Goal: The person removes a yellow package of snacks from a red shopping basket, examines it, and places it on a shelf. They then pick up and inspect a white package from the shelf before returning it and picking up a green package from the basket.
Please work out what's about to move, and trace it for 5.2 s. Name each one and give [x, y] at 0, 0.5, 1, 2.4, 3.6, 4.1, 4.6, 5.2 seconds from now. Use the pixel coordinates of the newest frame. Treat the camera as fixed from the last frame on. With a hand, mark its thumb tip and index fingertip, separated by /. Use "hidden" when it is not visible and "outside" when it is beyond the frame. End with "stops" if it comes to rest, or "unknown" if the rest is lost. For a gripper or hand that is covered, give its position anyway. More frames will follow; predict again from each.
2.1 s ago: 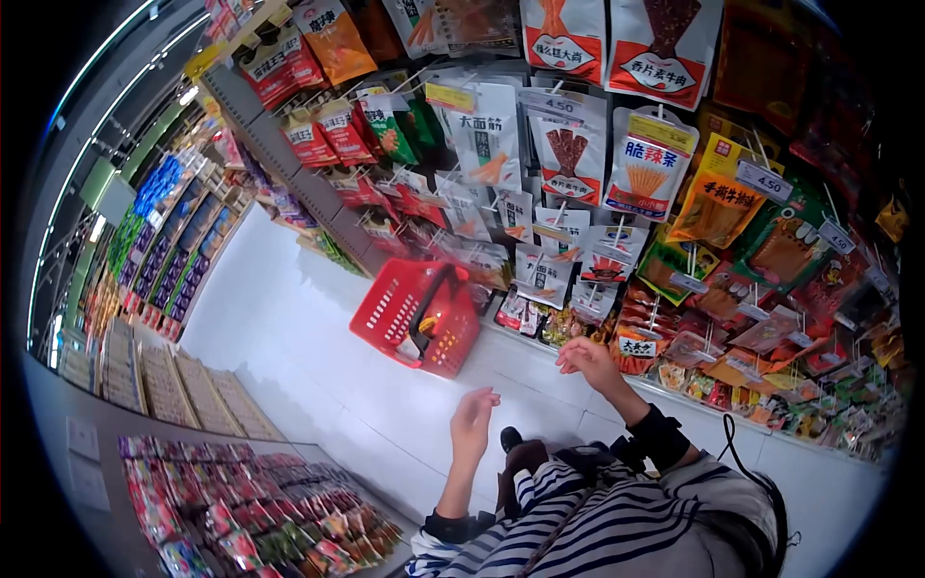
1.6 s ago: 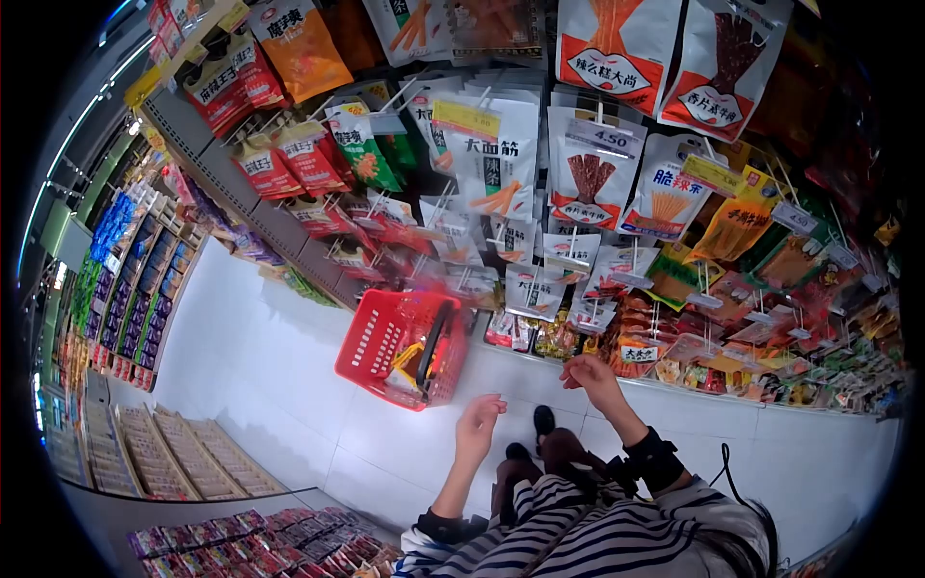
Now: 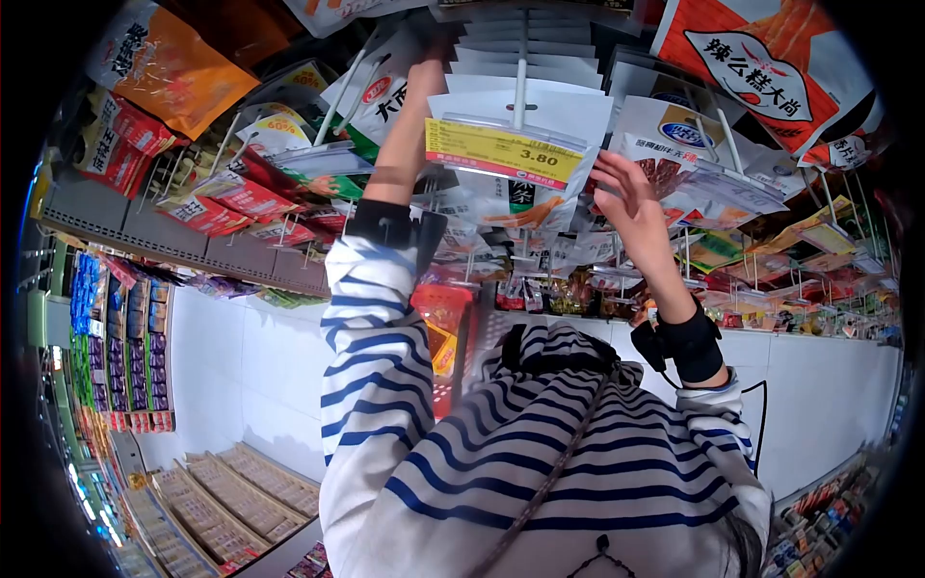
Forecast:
left hand: [449, 50]/[455, 40] [471, 36]/[476, 21] [465, 40]/[467, 24] [471, 28]/[480, 20] [463, 65]/[471, 53] [461, 63]/[468, 50] [467, 78]/[469, 67] [483, 44]/[485, 41]
right hand: [598, 197]/[604, 156] [583, 191]/[591, 157] [587, 199]/[590, 167] [589, 204]/[592, 174] [591, 204]/[593, 172] [599, 204]/[602, 173] [606, 179]/[606, 145] [620, 109]/[604, 86]

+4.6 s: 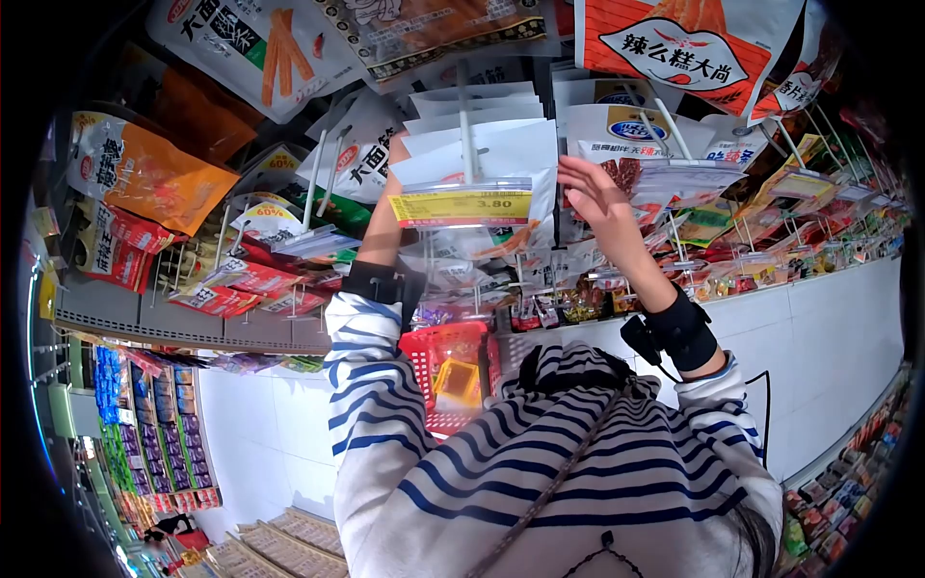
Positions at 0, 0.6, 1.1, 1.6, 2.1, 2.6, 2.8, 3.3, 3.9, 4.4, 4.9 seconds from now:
left hand: [424, 131]/[424, 120] [430, 95]/[431, 91] [413, 119]/[418, 103] [402, 147]/[410, 138] [416, 154]/[428, 150] [445, 151]/[450, 144] [441, 136]/[443, 129] [425, 118]/[426, 110] [401, 172]/[399, 157] [406, 182]/[410, 175] [434, 189]/[453, 172]
right hand: [570, 195]/[564, 163] [566, 126]/[548, 106] [531, 115]/[520, 101] [509, 112]/[506, 104] [527, 113]/[518, 108] [560, 157]/[548, 117] [557, 163]/[547, 120] [549, 160]/[530, 145] [553, 147]/[540, 139] [558, 142]/[532, 139] [563, 147]/[525, 136]

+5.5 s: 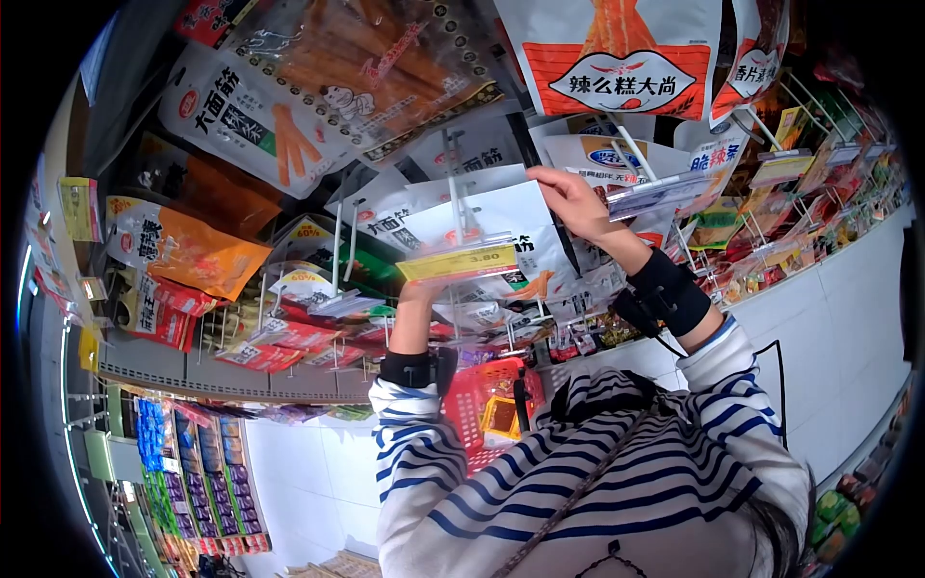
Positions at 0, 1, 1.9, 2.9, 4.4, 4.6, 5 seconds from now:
white snack pouch with green stripe: [484, 243] [481, 234] [481, 219] stops
left hand: [436, 246]/[459, 228] [448, 214]/[449, 205] [440, 231]/[411, 213] [495, 434]/[481, 427] [404, 565]/[401, 555] [380, 535]/[378, 526] [356, 492]/[356, 483]
right hand: [529, 197]/[514, 181] [525, 187]/[515, 168] [611, 250]/[592, 233] [617, 349]/[605, 354] [441, 513]/[438, 515] [425, 486]/[422, 487] [406, 460]/[402, 460]

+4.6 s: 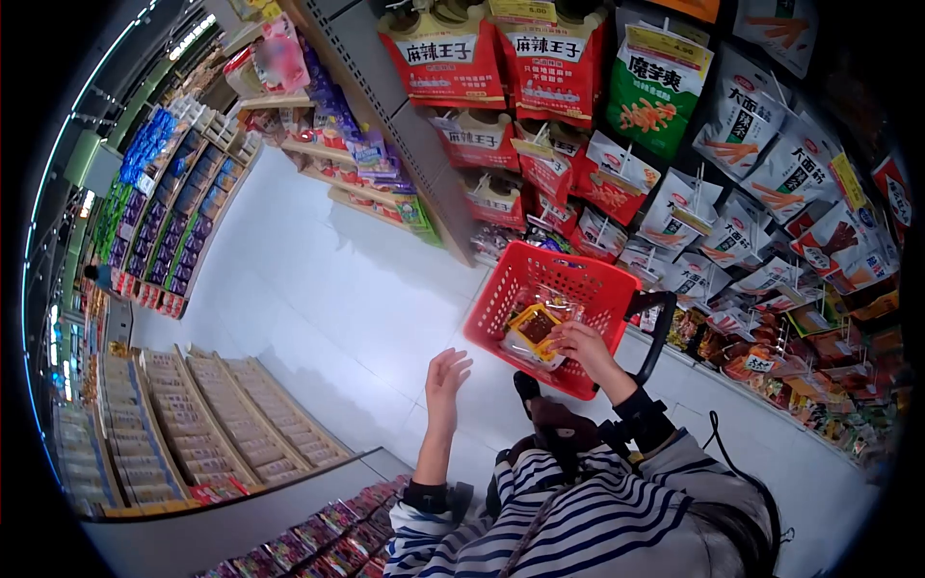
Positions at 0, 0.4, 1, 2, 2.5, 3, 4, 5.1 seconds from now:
clear and red packet of spicy sticks: [552, 308] [552, 308] [552, 308] [552, 308] [552, 308] [552, 308] [552, 308] [571, 314]
left hand: [457, 365]/[455, 350] [454, 288]/[454, 278] [440, 208]/[448, 207] [488, 269]/[496, 266] [499, 303]/[501, 301] [525, 303]/[529, 301] [550, 298]/[554, 290] [572, 308]/[577, 304]
right hand: [566, 330]/[557, 330] [548, 289]/[539, 286] [546, 280]/[541, 279] [553, 377]/[551, 368] [548, 378]/[544, 371] [556, 345]/[552, 341] [587, 317]/[583, 315] [593, 316]/[589, 312]

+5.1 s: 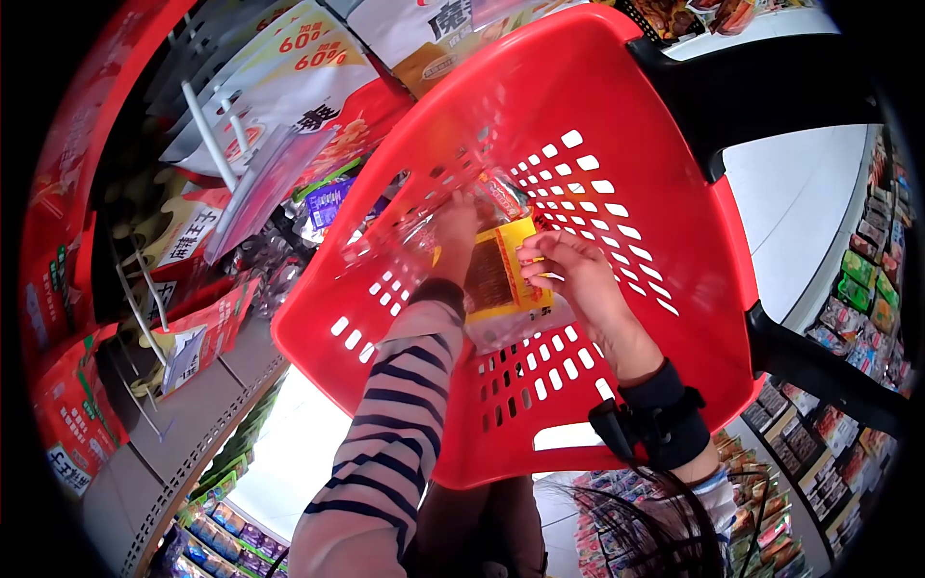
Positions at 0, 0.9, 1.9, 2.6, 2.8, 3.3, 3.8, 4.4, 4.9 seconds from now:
clear and red packet of spicy sticks: [474, 210] [477, 265] hidden hidden hidden hidden hidden hidden hidden
left hand: [467, 210]/[463, 195] [467, 327]/[463, 323] unknown
right hand: [548, 240]/[531, 243] [739, 443]/[712, 437] unknown

